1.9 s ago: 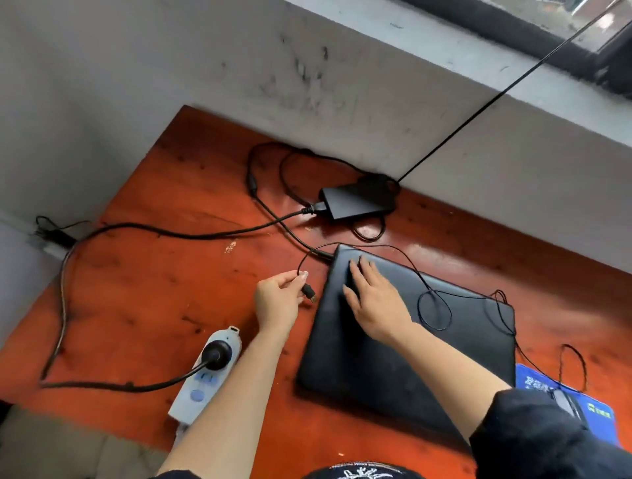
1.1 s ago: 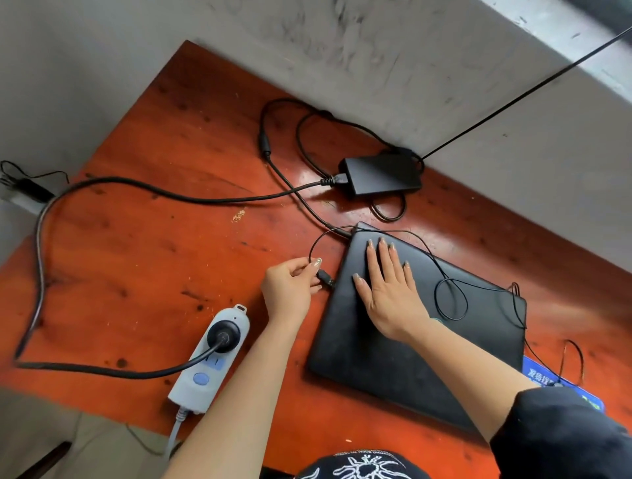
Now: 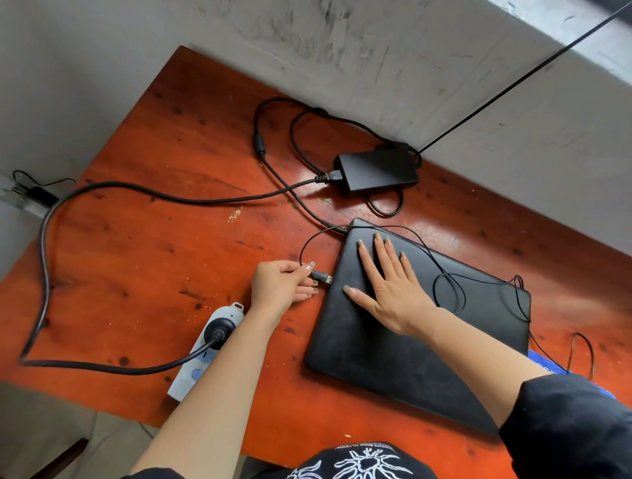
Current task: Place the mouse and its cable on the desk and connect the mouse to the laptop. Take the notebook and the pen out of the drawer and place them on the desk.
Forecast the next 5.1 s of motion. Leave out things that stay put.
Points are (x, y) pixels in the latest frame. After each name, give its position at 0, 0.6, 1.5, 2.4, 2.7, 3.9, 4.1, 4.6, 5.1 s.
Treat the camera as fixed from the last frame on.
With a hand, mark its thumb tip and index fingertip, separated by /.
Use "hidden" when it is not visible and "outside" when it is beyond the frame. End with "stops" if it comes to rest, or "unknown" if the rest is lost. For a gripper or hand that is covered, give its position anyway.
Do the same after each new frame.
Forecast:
black mouse cable with USB plug: (320, 277) (324, 276) (337, 288) hidden hidden hidden hidden hidden hidden
left hand: (312, 263)/(310, 268) (318, 262)/(316, 268) (296, 341)/(287, 326) outside unknown
right hand: (350, 287)/(362, 241) (349, 292)/(363, 243) (339, 327)/(342, 285) outside unknown

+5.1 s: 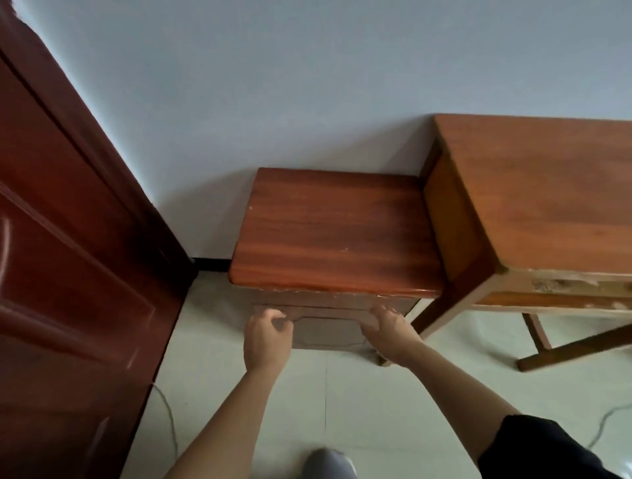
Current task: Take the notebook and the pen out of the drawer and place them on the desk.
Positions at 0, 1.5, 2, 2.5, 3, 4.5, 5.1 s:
wooden drawer with red-brown front: (331, 302) (332, 298) (334, 322) (329, 348) (325, 359) stops
gray ring-bound notebook: hidden hidden hidden (317, 334) (317, 334) (333, 311) (337, 313)
black and silver pen: hidden hidden hidden (350, 303) hidden (365, 313) (373, 316)
left hand: (285, 320)/(285, 315) (272, 310)/(257, 301) (262, 316)/(246, 332) (233, 350)/(247, 335) (242, 356)/(230, 337) (303, 310)/(284, 304) (300, 313)/(289, 308)
right hand: (362, 323)/(370, 312) (407, 308)/(412, 304) (409, 327)/(415, 320) (406, 360)/(420, 347) (409, 361)/(430, 353) (371, 318)/(370, 320) (387, 319)/(382, 335)

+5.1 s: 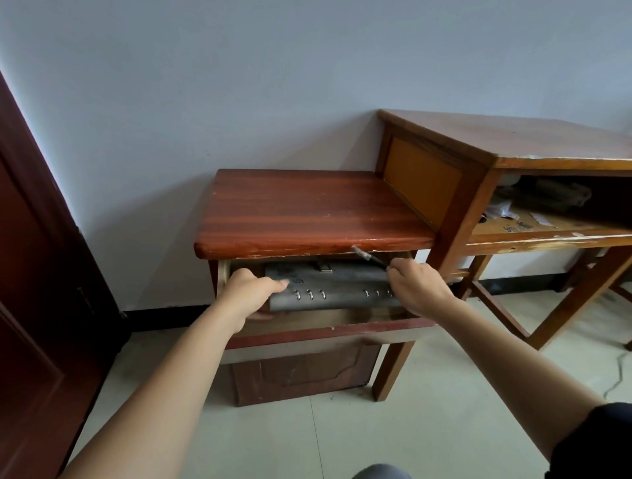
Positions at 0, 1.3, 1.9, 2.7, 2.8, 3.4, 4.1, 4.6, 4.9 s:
wooden drawer with red-brown front: (331, 336) (331, 336) (332, 285) (323, 300) (324, 295) (316, 277) (340, 281) stops
gray ring-bound notebook: (331, 283) (317, 220) (315, 223) (315, 223) (315, 223) (315, 223) (302, 226) (283, 246) (287, 247)
black and silver pen: (376, 260) (393, 203) (403, 279) (379, 293) (380, 285) (368, 277) (399, 234) (390, 242) (378, 241)
left hand: (289, 280)/(271, 287) (300, 249)/(266, 247) (323, 298)/(318, 268) (299, 328)/(282, 320) (295, 326)/(281, 314) (281, 307)/(287, 279) (293, 237)/(308, 255) (272, 264)/(281, 268) (270, 264)/(268, 252)
right hand: (392, 265)/(390, 285) (397, 226)/(381, 228) (387, 297)/(399, 270) (376, 291)/(393, 297) (382, 285)/(394, 291) (372, 280)/(375, 264) (374, 230)/(368, 258) (367, 226)/(350, 256) (358, 238)/(353, 253)

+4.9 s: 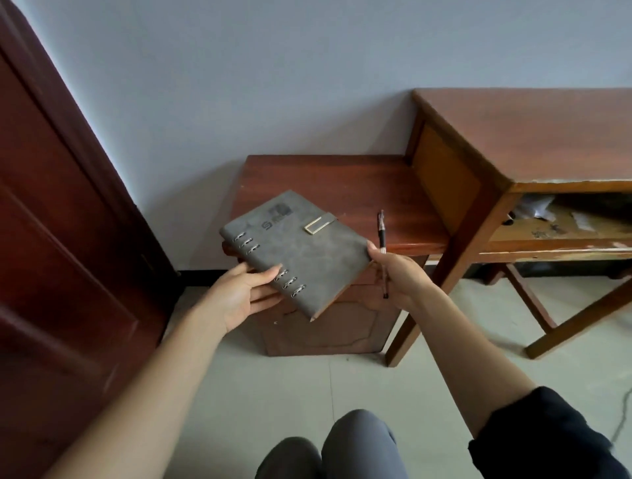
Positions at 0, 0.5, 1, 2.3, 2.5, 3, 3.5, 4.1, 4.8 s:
gray ring-bound notebook: (299, 251) (538, 79) hidden hidden hidden hidden hidden hidden hidden
black and silver pen: (383, 251) outside hidden hidden hidden hidden hidden hidden hidden
left hand: (280, 272)/(280, 259) (486, 112)/(462, 101) unknown
right hand: (365, 246)/(360, 259) outside unknown

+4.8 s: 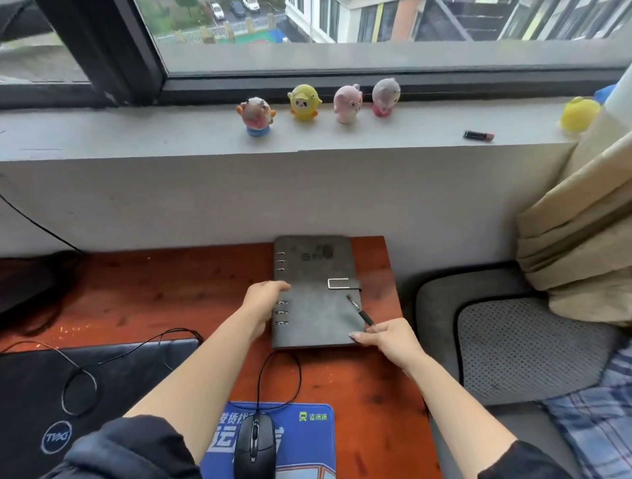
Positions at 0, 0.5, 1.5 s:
black and silver pen: (367, 319) (369, 300) (364, 291)
left hand: (290, 289)/(290, 289) (306, 310)/(271, 285) (297, 326)/(271, 294)
right hand: (350, 336)/(360, 344) (363, 303)/(370, 322) (367, 300)/(371, 290)

